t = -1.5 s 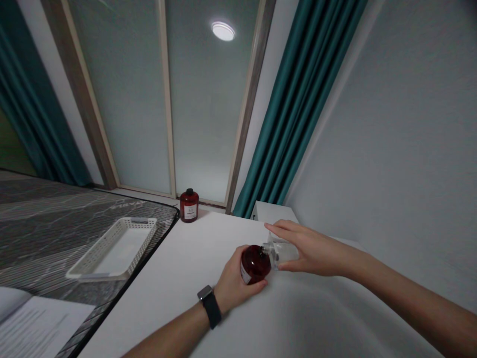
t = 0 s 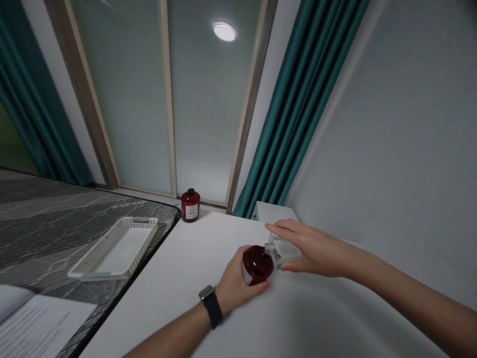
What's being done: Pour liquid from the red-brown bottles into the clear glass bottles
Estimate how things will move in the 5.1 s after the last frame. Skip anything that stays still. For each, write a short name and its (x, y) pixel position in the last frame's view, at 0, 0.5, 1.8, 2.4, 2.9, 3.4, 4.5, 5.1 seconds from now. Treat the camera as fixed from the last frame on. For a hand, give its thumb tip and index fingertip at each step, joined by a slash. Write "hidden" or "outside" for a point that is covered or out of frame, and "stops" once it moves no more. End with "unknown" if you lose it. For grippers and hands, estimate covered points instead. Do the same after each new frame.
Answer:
right hand: (283, 267)/(263, 227) (281, 266)/(261, 228) (286, 266)/(264, 231) (285, 266)/(264, 234) (285, 266)/(265, 234) (286, 267)/(264, 235) (286, 264)/(264, 235) (285, 266)/(267, 239)

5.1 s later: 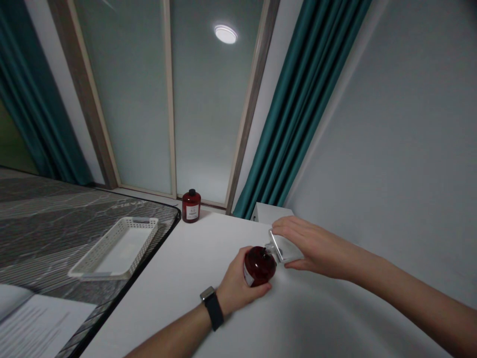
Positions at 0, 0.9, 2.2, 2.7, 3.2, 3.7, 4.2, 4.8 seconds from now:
square clear glass bottle: (288, 248) (287, 247) (284, 244) (284, 244) (284, 245) (289, 244) (294, 243) (289, 258)
right hand: (286, 267)/(268, 241) (286, 266)/(267, 239) (287, 263)/(267, 237) (287, 264)/(265, 238) (285, 260)/(265, 238) (285, 264)/(270, 235) (290, 256)/(287, 226) (287, 266)/(295, 243)

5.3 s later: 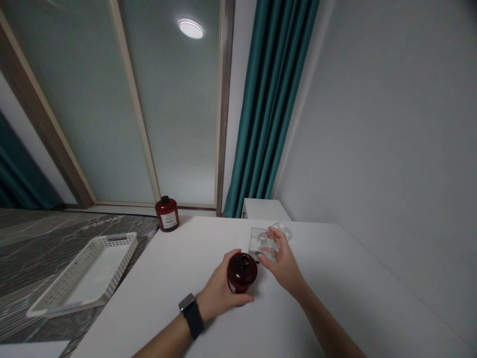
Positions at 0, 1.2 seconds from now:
square clear glass bottle: (263, 244) (245, 232)
left hand: (252, 301)/(240, 252) (238, 238)/(236, 216)
right hand: (259, 254)/(268, 230) (252, 244)/(255, 220)

